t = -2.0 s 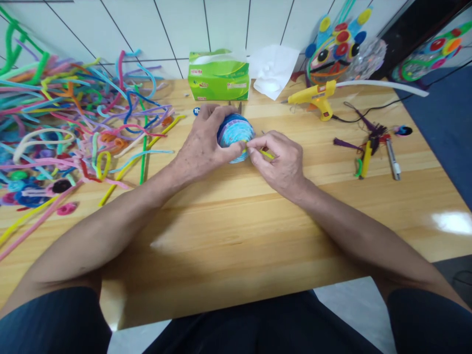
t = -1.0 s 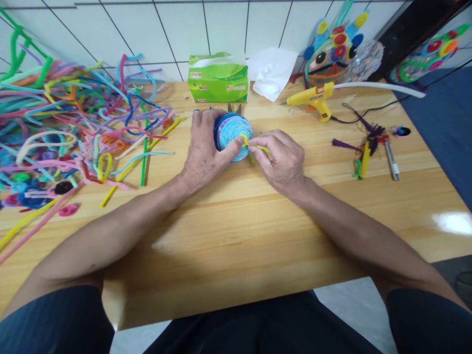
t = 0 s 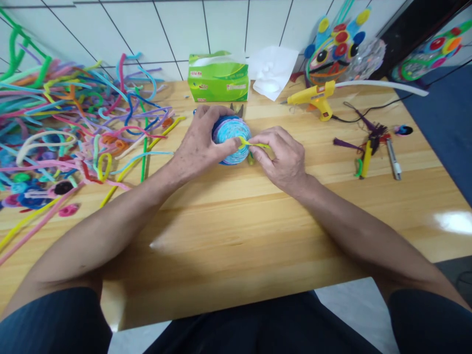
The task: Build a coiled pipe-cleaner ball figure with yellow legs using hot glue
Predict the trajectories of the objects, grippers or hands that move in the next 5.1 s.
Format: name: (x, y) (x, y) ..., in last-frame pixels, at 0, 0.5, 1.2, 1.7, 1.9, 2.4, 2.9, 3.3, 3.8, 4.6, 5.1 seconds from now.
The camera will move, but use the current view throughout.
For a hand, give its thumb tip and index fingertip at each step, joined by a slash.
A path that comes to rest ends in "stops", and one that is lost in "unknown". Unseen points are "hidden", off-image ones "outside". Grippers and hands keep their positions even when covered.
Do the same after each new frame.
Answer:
blue coiled pipe-cleaner ball: (232, 140) (234, 139) (233, 140) (231, 144) (232, 141) (232, 141) (227, 145) stops
short yellow pipe cleaner: (254, 145) (256, 146) (256, 147) (252, 152) (252, 150) (253, 147) (245, 151) (243, 156) (245, 150) (243, 159) (242, 158)
left hand: (239, 144)/(235, 119) (246, 140)/(234, 118) (237, 140)/(225, 118) (235, 150)/(234, 122) (238, 144)/(234, 119) (242, 144)/(224, 119) (231, 150)/(224, 123) (236, 150)/(228, 124) (230, 149)/(222, 122) (233, 149)/(214, 125) (231, 152)/(217, 123)
right hand: (250, 147)/(245, 144) (250, 146)/(249, 146) (247, 147)/(247, 148) (244, 153)/(243, 152) (245, 151)/(243, 150) (248, 147)/(245, 150) (243, 151)/(239, 153) (239, 154)/(235, 155) (243, 152)/(238, 150) (239, 157)/(235, 160) (239, 157)/(236, 160)

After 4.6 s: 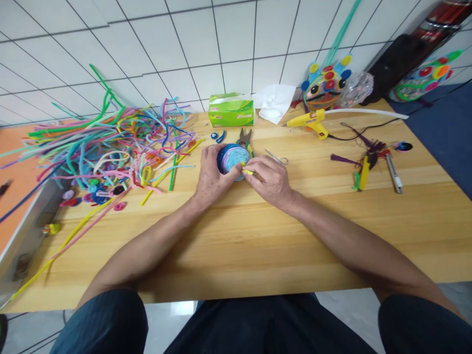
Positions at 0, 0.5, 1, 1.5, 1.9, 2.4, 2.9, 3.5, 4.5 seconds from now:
left hand: (240, 164)/(226, 146) (238, 166)/(227, 144) (241, 167)/(228, 144) (242, 168)/(228, 143) (247, 173)/(229, 143) (242, 167)/(227, 145) (239, 163)/(224, 143) (239, 169)/(231, 145) (239, 164)/(228, 144)
right hand: (243, 170)/(241, 172) (244, 170)/(242, 172) (245, 170)/(242, 172) (244, 173)/(245, 172) (250, 171)/(248, 173) (248, 170)/(245, 173) (241, 175)/(244, 158) (244, 174)/(238, 162) (244, 172)/(247, 151)

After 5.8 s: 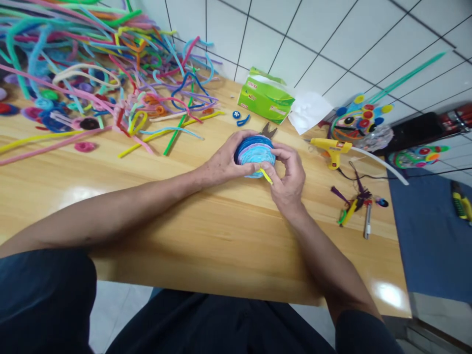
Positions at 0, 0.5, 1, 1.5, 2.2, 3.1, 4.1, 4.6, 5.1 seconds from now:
short yellow pipe cleaner: (265, 175) (266, 176) (267, 181) (264, 183) (252, 170) (258, 169) (267, 171) (267, 172) (271, 178)
left hand: (261, 171)/(259, 137) (261, 173)/(256, 137) (263, 176)/(259, 139) (261, 177)/(258, 138) (257, 168)/(245, 131) (257, 166)/(249, 134) (262, 168)/(256, 135) (261, 170)/(257, 135) (261, 172)/(267, 139)
right hand: (261, 164)/(267, 154) (263, 167)/(268, 146) (264, 171)/(270, 147) (264, 171)/(266, 144) (257, 161)/(255, 135) (261, 162)/(258, 136) (266, 165)/(268, 140) (268, 163)/(267, 139) (253, 158)/(258, 136)

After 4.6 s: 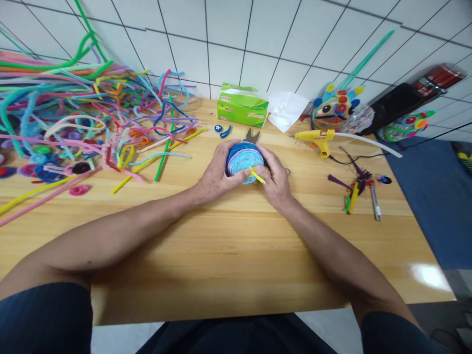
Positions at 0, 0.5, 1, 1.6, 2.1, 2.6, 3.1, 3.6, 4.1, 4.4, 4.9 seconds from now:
short yellow pipe cleaner: (257, 176) (262, 181) (261, 183) (257, 170) (254, 165) (254, 159) (254, 160) (256, 161) (257, 159) (252, 164) (252, 165)
left hand: (250, 175)/(240, 142) (251, 177)/(250, 144) (251, 176)/(250, 143) (249, 168)/(242, 140) (245, 167)/(239, 129) (241, 165)/(248, 156) (242, 168)/(250, 158) (244, 171)/(249, 159) (245, 173)/(252, 162) (245, 160)/(244, 147) (248, 161)/(243, 138)
right hand: (255, 167)/(251, 144) (239, 165)/(241, 143) (237, 151)/(237, 143) (239, 188)/(238, 148) (236, 173)/(231, 146) (236, 169)/(233, 140) (251, 166)/(252, 151) (250, 163)/(249, 158) (253, 163)/(250, 158) (250, 166)/(247, 160) (238, 177)/(249, 152)

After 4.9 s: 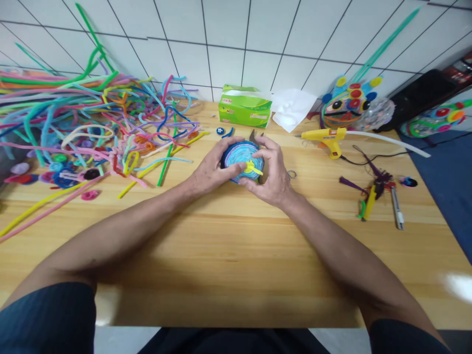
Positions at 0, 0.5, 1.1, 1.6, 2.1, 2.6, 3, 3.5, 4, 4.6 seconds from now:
right hand: (238, 181)/(249, 156) (249, 179)/(240, 149) (252, 167)/(248, 164) (251, 165)/(250, 164) (250, 165)/(251, 165) (251, 166)/(249, 165) (250, 168)/(246, 165) (246, 171)/(244, 165) (247, 165)/(245, 165) (251, 164)/(249, 164)

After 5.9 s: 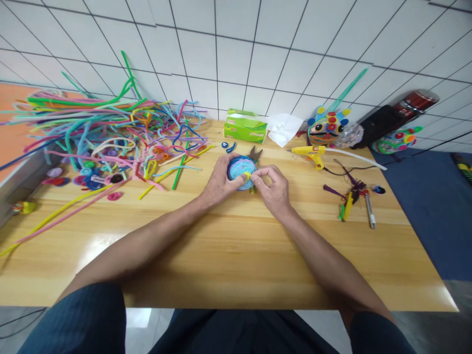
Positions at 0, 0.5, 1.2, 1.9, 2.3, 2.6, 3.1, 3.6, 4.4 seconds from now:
right hand: (252, 174)/(252, 178) (242, 185)/(250, 170) (249, 178)/(247, 172) (240, 185)/(248, 168) (246, 184)/(248, 166) (249, 182)/(250, 173) (250, 180)/(247, 178) (252, 178)/(251, 178) (246, 185)/(249, 177)

